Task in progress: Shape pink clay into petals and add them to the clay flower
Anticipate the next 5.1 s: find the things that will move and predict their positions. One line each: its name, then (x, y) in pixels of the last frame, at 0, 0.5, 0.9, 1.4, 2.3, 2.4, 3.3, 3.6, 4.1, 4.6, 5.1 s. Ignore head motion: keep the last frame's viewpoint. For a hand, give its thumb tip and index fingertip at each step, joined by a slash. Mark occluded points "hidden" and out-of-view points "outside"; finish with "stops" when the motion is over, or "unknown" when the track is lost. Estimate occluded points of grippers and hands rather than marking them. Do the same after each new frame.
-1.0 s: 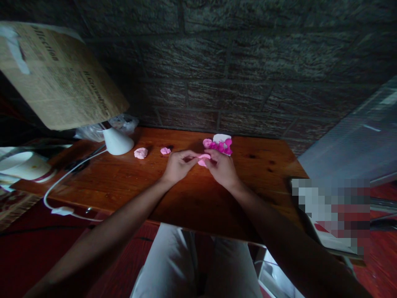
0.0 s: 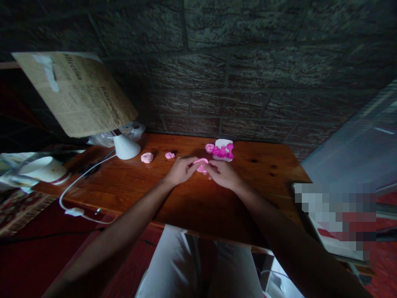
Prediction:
light pink clay lump: (202, 166) (209, 160) (207, 161) (208, 161) (209, 162) (210, 161) (206, 156) (207, 156) (209, 159) (208, 161) (214, 160)
left hand: (203, 163)/(202, 167) (210, 156)/(204, 167) (209, 156)/(202, 167) (210, 155)/(200, 169) (210, 152)/(202, 170) (210, 152)/(203, 169) (207, 149)/(200, 164) (207, 149)/(200, 164) (210, 154)/(207, 164) (207, 151)/(200, 166) (213, 160)/(203, 167)
right hand: (202, 163)/(205, 172) (209, 159)/(209, 165) (208, 159)/(209, 170) (208, 157)/(207, 167) (203, 161)/(205, 170) (203, 160)/(203, 170) (208, 155)/(206, 166) (203, 162)/(203, 158) (207, 154)/(208, 161) (203, 158)/(207, 173) (208, 149)/(203, 162)

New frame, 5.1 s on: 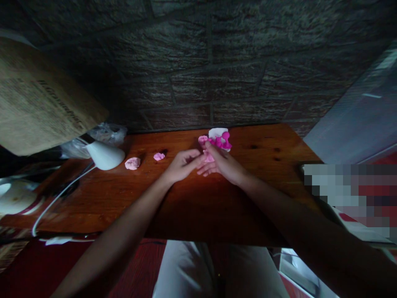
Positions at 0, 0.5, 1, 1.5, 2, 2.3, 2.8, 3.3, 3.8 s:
light pink clay lump: (209, 156) (211, 167) (215, 163) (219, 168) (222, 172) (220, 166) (217, 167) (211, 158) (215, 157)
left hand: (208, 157)/(197, 167) (210, 162)/(191, 168) (197, 148)/(189, 165) (199, 149)/(195, 161) (203, 153)/(200, 160) (220, 177)/(223, 158) (218, 175)/(222, 159) (212, 163)/(212, 155) (219, 170)/(213, 147)
right hand: (200, 144)/(196, 160) (203, 154)/(202, 154) (206, 147)/(206, 154) (220, 133)/(216, 158) (229, 130)/(221, 157) (223, 133)/(207, 145) (218, 134)/(205, 150) (206, 138)/(200, 153) (210, 138)/(204, 151)

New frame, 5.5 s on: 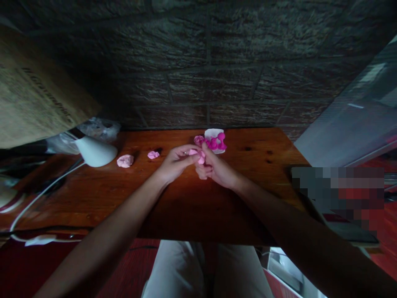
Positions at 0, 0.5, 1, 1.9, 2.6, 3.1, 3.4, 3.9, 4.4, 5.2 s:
light pink clay lump: (198, 156) (194, 153) (195, 155) (221, 45) (200, 138) (204, 150) (204, 152) (199, 152) (202, 156) (201, 168)
left hand: (201, 158)/(203, 152) (194, 145)/(201, 147) (193, 154)/(197, 152) (227, 48)/(229, 44) (213, 144)/(205, 136) (211, 159)/(212, 145) (208, 162)/(209, 148) (207, 156)/(203, 149) (206, 169)/(214, 152) (200, 173)/(209, 163)
right hand: (198, 143)/(202, 166) (189, 154)/(198, 170) (188, 163)/(192, 177) (210, 193)/(212, 193) (200, 135)/(192, 145) (197, 146)/(198, 153) (197, 151)/(197, 154) (206, 149)/(197, 149) (199, 158)/(196, 155) (198, 167)/(193, 161)

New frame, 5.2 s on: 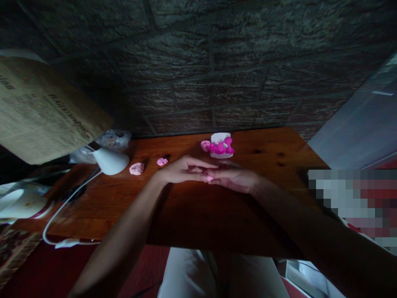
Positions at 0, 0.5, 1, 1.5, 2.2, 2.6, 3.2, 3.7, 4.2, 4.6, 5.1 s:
light pink clay lump: (209, 177) (210, 166) (206, 160) (210, 161) (208, 153) (206, 156) (210, 156) (210, 156) (211, 162) (211, 155) (210, 157)
left hand: (209, 182)/(218, 171) (212, 176)/(216, 163) (215, 168)/(215, 163) (212, 154)/(216, 153) (211, 159)/(216, 152) (211, 156)/(212, 154) (210, 155)/(214, 157) (211, 158)/(217, 160) (217, 162)/(217, 167) (214, 162)/(215, 153) (215, 166)/(216, 154)
right hand: (206, 176)/(201, 170) (211, 163)/(206, 161) (209, 160)/(204, 158) (209, 161)/(207, 150) (213, 152)/(209, 153) (210, 157)/(205, 153) (208, 163)/(202, 150) (210, 161)/(207, 157) (213, 158)/(208, 156) (215, 152)/(211, 151) (212, 157)/(210, 155)

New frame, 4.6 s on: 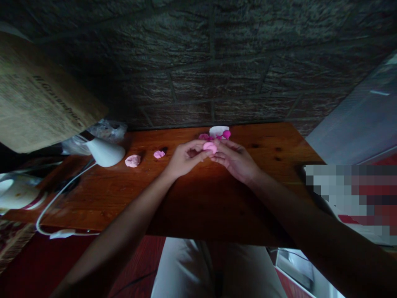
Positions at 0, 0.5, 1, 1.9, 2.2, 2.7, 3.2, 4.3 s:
light pink clay lump: (210, 147) (208, 150) (209, 150) (210, 152) (211, 154) (211, 147) (210, 150) (210, 155)
left hand: (212, 155)/(213, 146) (213, 159)/(215, 147) (212, 156)/(216, 144) (206, 146)/(210, 144) (210, 150)/(213, 147) (217, 158)/(213, 139) (215, 157)/(213, 145) (216, 161)/(216, 145)
right hand: (213, 145)/(210, 143) (211, 150)/(209, 147) (213, 144)/(209, 144) (211, 149)/(208, 145) (211, 152)/(208, 150) (212, 145)/(209, 141) (208, 151)/(206, 150) (210, 150)/(204, 151)

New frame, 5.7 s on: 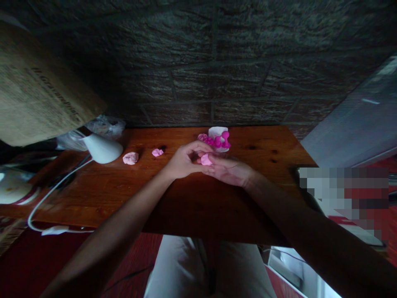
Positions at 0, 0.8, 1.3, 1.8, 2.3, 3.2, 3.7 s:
light pink clay lump: (206, 160) (204, 153) (208, 157) (207, 156) (211, 167) (207, 154) (207, 153)
left hand: (214, 172)/(213, 153) (210, 156)/(212, 149) (212, 169)/(219, 148) (213, 166)/(213, 148) (215, 174)/(221, 158) (211, 159)/(212, 151) (212, 161)/(213, 154)
right hand: (207, 156)/(200, 155) (205, 149)/(202, 152) (205, 152)/(204, 151) (206, 150)/(201, 150) (201, 163)/(204, 160) (208, 147)/(205, 151) (207, 149)/(203, 152)

